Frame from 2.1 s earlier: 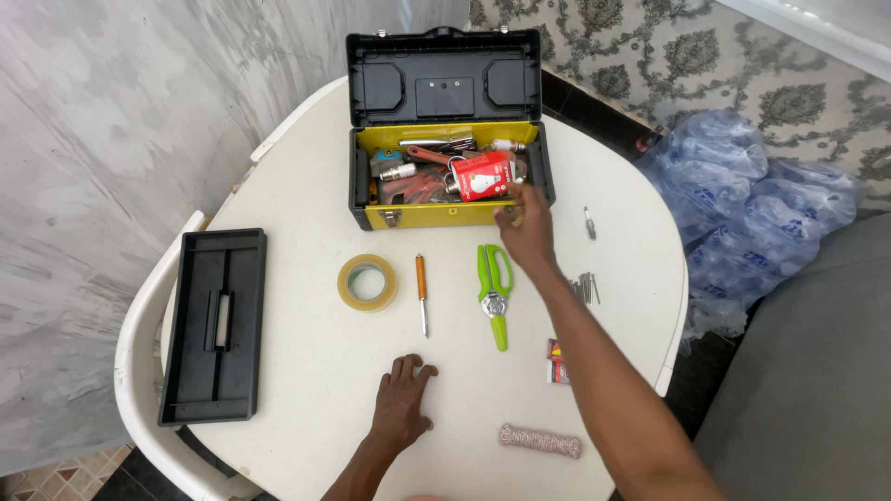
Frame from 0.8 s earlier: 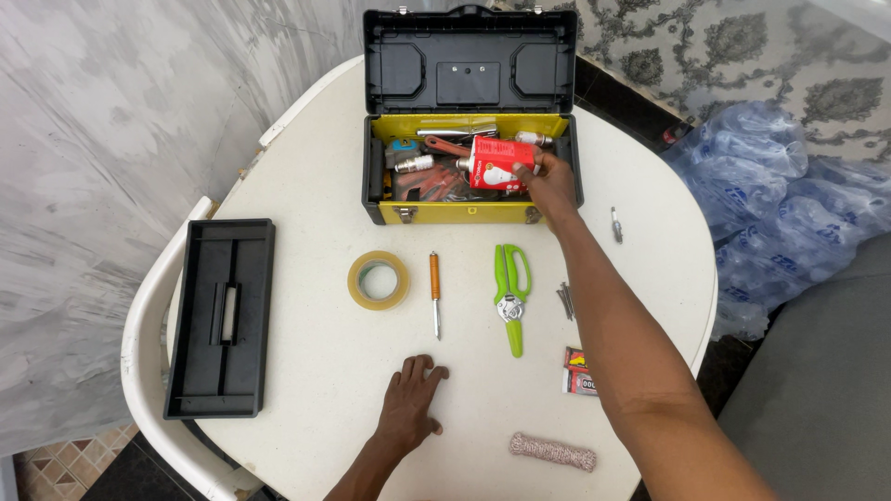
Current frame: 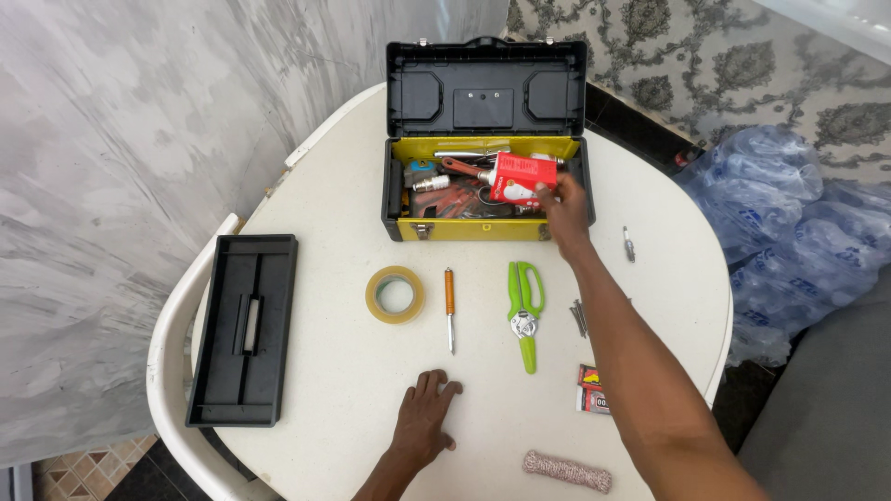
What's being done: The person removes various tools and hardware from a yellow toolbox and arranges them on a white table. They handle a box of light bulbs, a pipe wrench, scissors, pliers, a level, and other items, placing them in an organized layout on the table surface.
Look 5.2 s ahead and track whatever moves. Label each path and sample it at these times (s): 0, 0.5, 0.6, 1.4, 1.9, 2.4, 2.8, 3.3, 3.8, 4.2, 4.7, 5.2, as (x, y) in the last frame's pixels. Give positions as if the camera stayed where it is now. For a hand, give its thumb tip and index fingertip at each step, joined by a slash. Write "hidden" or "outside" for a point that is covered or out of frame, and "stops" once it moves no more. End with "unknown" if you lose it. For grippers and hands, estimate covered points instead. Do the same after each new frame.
red light bulb box: (523, 180) (511, 364) (505, 383) outside outside outside outside (408, 480) (334, 407) (324, 399) stops
left hand: (450, 451)/(458, 393) (450, 389)/(447, 366) (452, 393)/(454, 368) outside/(452, 492) outside outside/(410, 473) outside/(417, 473) (393, 479)/(376, 449) (312, 416)/(309, 423) (299, 411)/(290, 422) (367, 478)/(364, 477) (437, 499)/(439, 435)
right hand: (537, 185)/(538, 186) (527, 368)/(525, 373) (525, 394)/(524, 396) outside/(517, 484) outside/(501, 479) outside/(470, 486) outside/(461, 466) outside/(448, 455) (431, 500)/(430, 468) (456, 487)/(447, 469) (465, 481)/(456, 464) (492, 442)/(476, 422)

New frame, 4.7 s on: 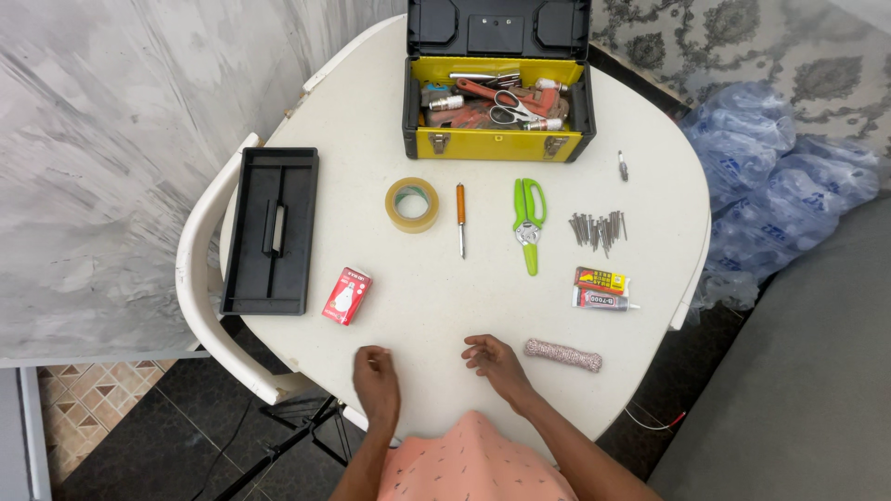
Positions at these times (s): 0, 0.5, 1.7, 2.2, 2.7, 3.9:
small white bulb with metal base: (544, 124) (544, 124) (538, 117) (463, 190) (395, 300) (377, 295)
left hand: (386, 352)/(382, 353) (450, 372)/(454, 316) (447, 346)/(454, 281) (439, 314)/(439, 282) (359, 316)/(327, 272) (350, 318)/(322, 291)
right hand: (476, 357)/(467, 346) (502, 323)/(487, 307) (545, 122)/(543, 111) (465, 191)/(465, 184) (399, 301)/(394, 293) (390, 303)/(388, 279)

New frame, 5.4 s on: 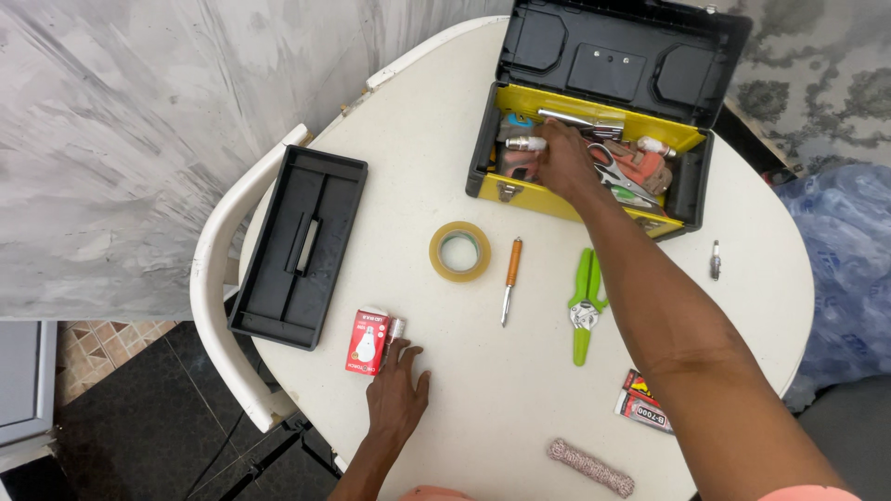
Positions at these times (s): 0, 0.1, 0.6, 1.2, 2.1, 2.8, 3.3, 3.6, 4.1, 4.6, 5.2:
red light bulb box: (368, 341) (368, 341) (368, 341) (368, 341) (368, 341) (400, 356) stops
small white bulb with metal base: (395, 331) (395, 331) (395, 331) (395, 331) (418, 352) (376, 336) stops
small white bulb with metal base: (526, 143) (527, 141) (539, 123) (427, 350) (452, 352) (432, 350) (446, 352) (435, 310) (373, 305) (369, 314) (369, 320)
left hand: (425, 375)/(417, 351) (425, 373)/(417, 349) (421, 376)/(415, 350) (419, 400)/(415, 373) (402, 380)/(410, 372) (367, 347)/(362, 328) (359, 355)/(357, 338) (358, 363)/(354, 342) (359, 360)/(348, 337) (361, 343)/(351, 321) (355, 345)/(356, 327)
right hand: (542, 156)/(534, 130) (536, 164)/(530, 133) (534, 135)/(541, 120) (421, 356)/(428, 351) (447, 359)/(451, 347) (427, 358)/(430, 346) (443, 359)/(445, 348) (429, 325)/(432, 303) (391, 313)/(365, 300) stops

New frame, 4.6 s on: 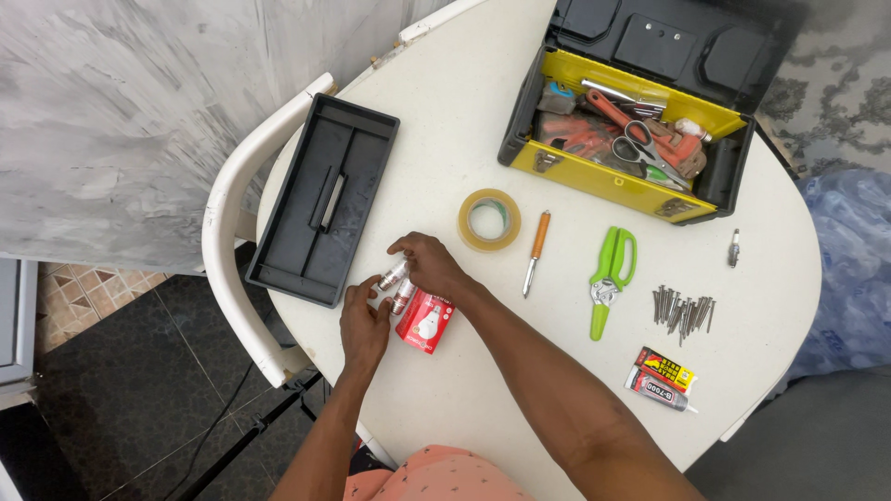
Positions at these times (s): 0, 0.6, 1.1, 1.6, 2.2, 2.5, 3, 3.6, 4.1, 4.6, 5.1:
small white bulb with metal base: (692, 129) (692, 129) (692, 129) (692, 129) (692, 129) (691, 141) (689, 163) (687, 192) (584, 351) (542, 401) (380, 359)
left hand: (389, 302)/(379, 280) (381, 304)/(383, 287) (381, 317)/(377, 303) (515, 354)/(526, 331) (516, 339)/(524, 272) (519, 341)/(522, 266) (518, 340)/(522, 265) (523, 345)/(525, 272) (567, 364)/(559, 325) (529, 418)/(528, 396) (380, 376)/(375, 367)
right hand: (415, 269)/(392, 255) (416, 270)/(395, 257) (457, 276)/(446, 262) (577, 297)/(574, 281) (706, 140)/(710, 116) (667, 143)/(675, 119) (693, 135)/(675, 124) (689, 202)/(704, 189) (603, 358)/(610, 336) (569, 418)/(572, 388) (527, 437)/(522, 415)

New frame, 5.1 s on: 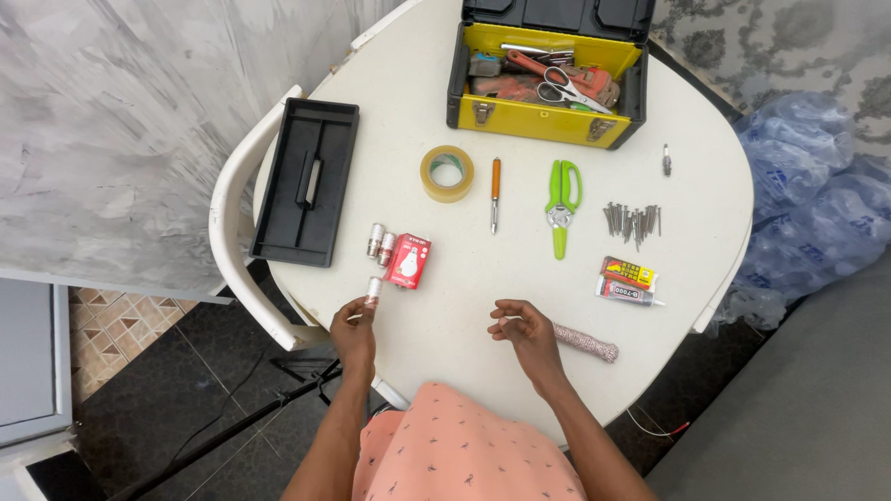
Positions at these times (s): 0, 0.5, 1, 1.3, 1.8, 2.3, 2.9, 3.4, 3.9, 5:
small white bulb with metal base: (372, 292) (364, 280) (368, 270) (363, 269) (354, 250) (362, 248) stops
black plastic tool tray: (306, 181) (306, 181) (306, 181) (306, 181) (306, 181) (306, 181) (306, 181) (306, 200) (304, 257) (330, 288)
left hand: (373, 305)/(369, 301) (364, 285)/(360, 291) (376, 276)/(361, 280) (372, 277)/(359, 278) (352, 264)/(343, 260) (352, 271)/(343, 263) (324, 284)/(315, 262) (328, 289)/(321, 276) (375, 313)/(372, 308) (409, 330)/(403, 331)
right hand: (502, 321)/(497, 306) (501, 321)/(495, 311) (493, 322)/(487, 312) (494, 324)/(488, 312) (493, 325)/(486, 313) (485, 318)/(478, 310) (489, 323)/(481, 313) (495, 324)/(488, 314) (499, 324)/(492, 314) (504, 327)/(497, 317)

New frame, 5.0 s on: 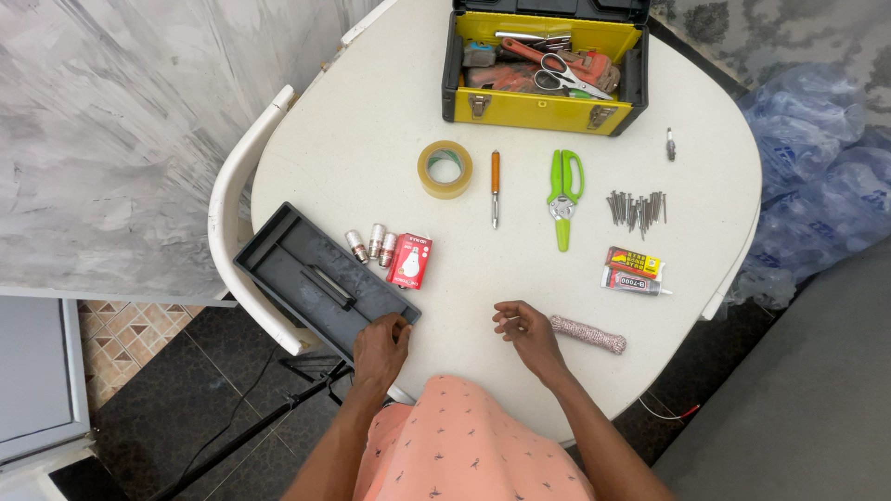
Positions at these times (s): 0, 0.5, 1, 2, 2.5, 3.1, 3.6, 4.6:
left hand: (408, 326)/(401, 327) (353, 241)/(334, 239) (362, 244)/(354, 237) (447, 286)/(448, 278) (544, 311)/(539, 305) (558, 351)/(556, 347) (529, 342)/(532, 332) (606, 183)/(605, 175)
right hand: (504, 320)/(496, 310) (510, 319)/(504, 308) (506, 316)/(501, 308) (542, 317)/(537, 306) (619, 320)/(611, 307) (634, 351)/(624, 336) (617, 364)/(610, 348) (648, 130)/(641, 119)

